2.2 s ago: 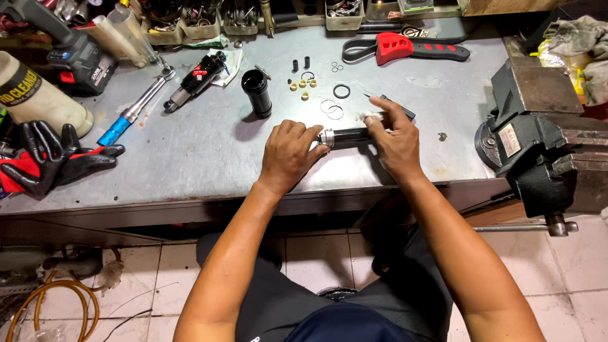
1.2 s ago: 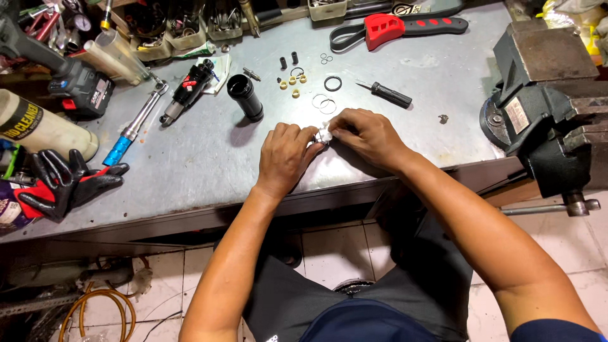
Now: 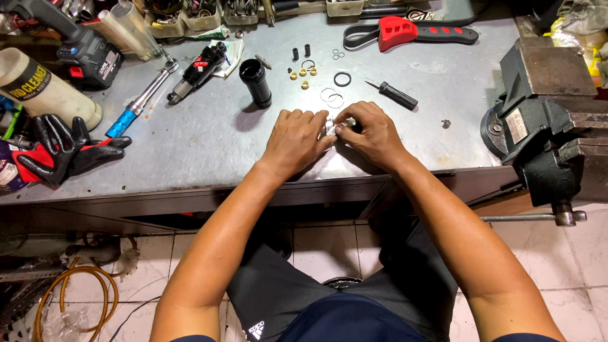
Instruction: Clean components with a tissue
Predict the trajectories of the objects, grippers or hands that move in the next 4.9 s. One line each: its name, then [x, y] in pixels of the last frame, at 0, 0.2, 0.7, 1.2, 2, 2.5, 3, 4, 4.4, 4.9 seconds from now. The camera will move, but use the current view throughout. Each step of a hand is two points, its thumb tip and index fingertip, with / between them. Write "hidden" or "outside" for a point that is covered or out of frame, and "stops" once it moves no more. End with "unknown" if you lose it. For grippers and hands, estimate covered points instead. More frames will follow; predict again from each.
black shock absorber damper with silver shaft: [330, 127] [330, 127] [329, 128] [329, 132] [334, 129] [329, 132] [317, 125] [298, 118] [297, 119] [304, 122]
small crumpled white tissue: [334, 127] [333, 125] [335, 122] [334, 121] [403, 105] [332, 128] hidden hidden [351, 121] [348, 126]
left hand: [331, 134]/[325, 116] [330, 136]/[326, 118] [333, 136]/[325, 119] [334, 137]/[322, 121] [336, 137]/[326, 117] [336, 141]/[328, 122] [328, 131]/[330, 113] [290, 116]/[310, 109] [288, 112]/[313, 114] [300, 117]/[317, 119]
right hand: [337, 129]/[338, 122] [335, 126]/[338, 120] [333, 121]/[338, 119] [331, 119]/[336, 121] [405, 96]/[403, 102] [336, 127]/[338, 125] [344, 131]/[343, 142] [357, 114]/[346, 107] [347, 124]/[344, 111] [344, 126]/[339, 116]

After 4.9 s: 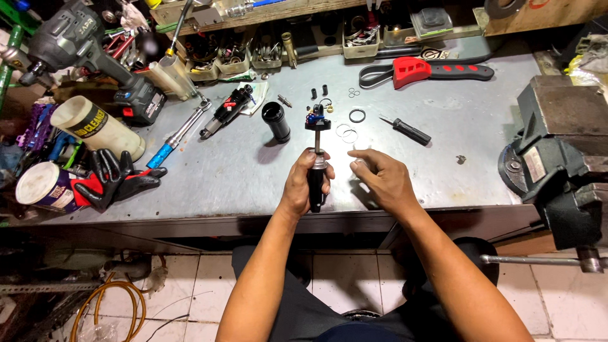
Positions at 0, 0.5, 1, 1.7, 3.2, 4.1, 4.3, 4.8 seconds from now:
black shock absorber damper with silver shaft: [317, 158] [318, 158] [325, 159] [335, 160] [342, 166] stops
small crumpled white tissue: [358, 162] [356, 161] [355, 156] [340, 153] [363, 161] [357, 162] [355, 163] [365, 167]
left hand: [313, 153]/[329, 155] [312, 155]/[331, 154] [328, 159]/[335, 145] [343, 168]/[343, 153] [349, 176]/[343, 152] [350, 176]/[348, 143] [349, 177]/[342, 140] [350, 183]/[339, 143]
right hand: [354, 163]/[350, 153] [356, 164]/[357, 155] [355, 157]/[357, 149] [351, 154]/[343, 153] [359, 144]/[362, 154] [354, 147]/[355, 157] [355, 145]/[354, 152] [342, 172]/[344, 165]

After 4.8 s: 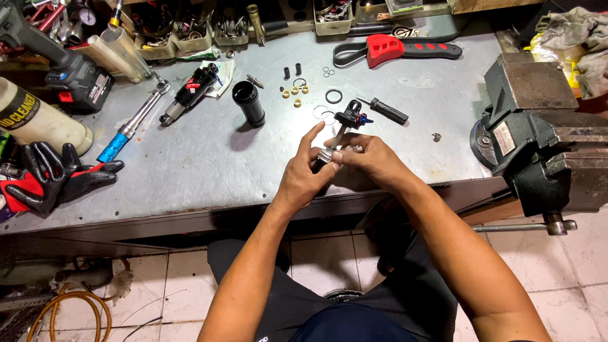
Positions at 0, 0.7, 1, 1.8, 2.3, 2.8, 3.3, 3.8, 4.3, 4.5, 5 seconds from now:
black shock absorber damper with silver shaft: [327, 153] [327, 151] [328, 153] [320, 149] [325, 151] [324, 148] [320, 148] [318, 149] [321, 148] [319, 149] [312, 143]
small crumpled white tissue: [350, 149] [356, 147] [337, 138] [350, 137] [337, 134] [326, 142] [322, 131] [321, 131] [331, 142] [329, 141] [338, 139]
left hand: [335, 167]/[321, 125] [333, 164]/[323, 126] [335, 165]/[325, 129] [328, 157]/[317, 125] [333, 161]/[326, 137] [335, 161]/[329, 139] [326, 156]/[321, 128] [326, 157]/[317, 125] [330, 159]/[315, 120] [333, 158]/[315, 118] [321, 152]/[302, 121]
right hand: [327, 155]/[327, 148] [337, 147]/[336, 143] [336, 140]/[338, 141] [359, 144]/[359, 126] [341, 139]/[339, 133] [341, 141]/[328, 138] [336, 136]/[322, 127] [331, 137]/[320, 128] [326, 138]/[328, 132] [329, 141]/[331, 134] [343, 133]/[343, 128]

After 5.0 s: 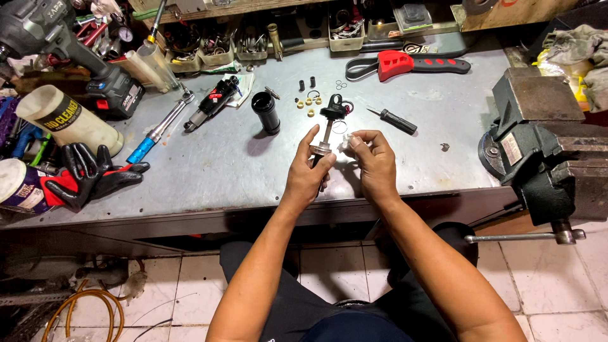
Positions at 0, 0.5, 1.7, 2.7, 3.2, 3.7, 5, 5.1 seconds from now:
black shock absorber damper with silver shaft: [323, 147] [331, 153] [305, 134] [324, 121] [319, 125] stops
small crumpled white tissue: [348, 143] [334, 149] [353, 149] [347, 126] [329, 127] [329, 130] [329, 127] [326, 121]
left hand: [331, 155]/[315, 127] [333, 162]/[317, 131] [290, 128]/[305, 99] [327, 60]/[322, 88] [313, 73]/[308, 98] [314, 74]/[317, 108] [302, 75]/[315, 109] [300, 73]/[313, 107]
right hand: [352, 138]/[353, 134] [333, 147]/[334, 149] [354, 145]/[356, 138] [346, 122]/[346, 120] [328, 119]/[331, 124] [331, 125]/[333, 125] [329, 127]/[328, 125] [325, 119]/[324, 117]

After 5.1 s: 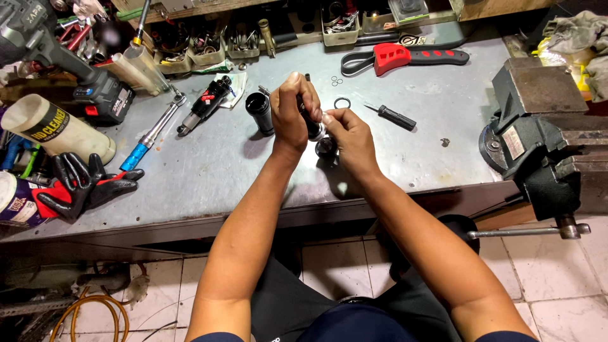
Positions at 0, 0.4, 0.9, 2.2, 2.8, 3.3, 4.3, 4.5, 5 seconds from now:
small crumpled white tissue: [324, 119] [340, 128] [329, 126] [323, 135] [326, 144] [323, 154] [332, 136] [333, 131] [339, 130]
left hand: [295, 71]/[310, 106] [290, 68]/[305, 96] [289, 65]/[305, 98] [293, 70]/[308, 104] [299, 74]/[310, 112] [305, 75]/[309, 113] [314, 72]/[318, 108] [313, 69]/[319, 108] [301, 67]/[309, 103]
right hand: [322, 117]/[321, 114] [344, 122]/[340, 110] [328, 127]/[328, 119] [323, 126]/[322, 124] [325, 131]/[328, 131] [325, 143]/[328, 138] [330, 131]/[331, 125] [332, 131]/[334, 122] [331, 133]/[334, 127]

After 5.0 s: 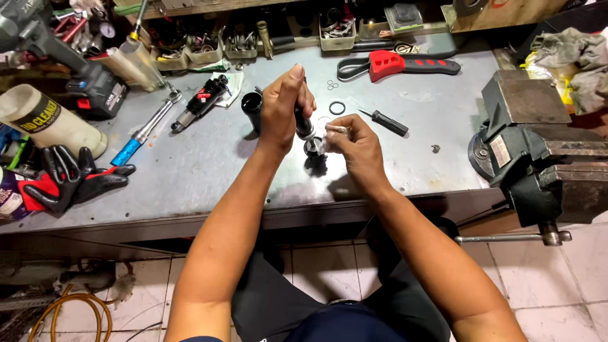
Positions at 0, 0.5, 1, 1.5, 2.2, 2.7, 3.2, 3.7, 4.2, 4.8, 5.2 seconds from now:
black shock absorber damper with silver shaft: [305, 130] [302, 132] [302, 132] [311, 133] [308, 133] [309, 130] [289, 144] [292, 157] [312, 158] [309, 144] [319, 154]
small crumpled white tissue: [333, 132] [321, 133] [333, 131] [324, 136] [320, 137] [323, 140] [324, 163] [313, 162] [314, 155] [315, 146] [322, 149]
left hand: [299, 68]/[305, 104] [285, 75]/[300, 109] [283, 69]/[301, 106] [293, 71]/[311, 108] [284, 73]/[306, 108] [289, 76]/[306, 112] [234, 97]/[259, 119] [221, 112]/[258, 138] [303, 164]/[309, 158] [300, 152]/[309, 145] [319, 163]/[316, 152]
right hand: [326, 134]/[329, 129] [316, 133]/[317, 131] [332, 128]/[327, 123] [324, 132]/[325, 125] [322, 131]/[322, 125] [320, 135]/[321, 127] [322, 166]/[318, 159] [315, 155]/[315, 153] [328, 137]/[326, 137] [316, 148]/[316, 143] [323, 146]/[319, 142]

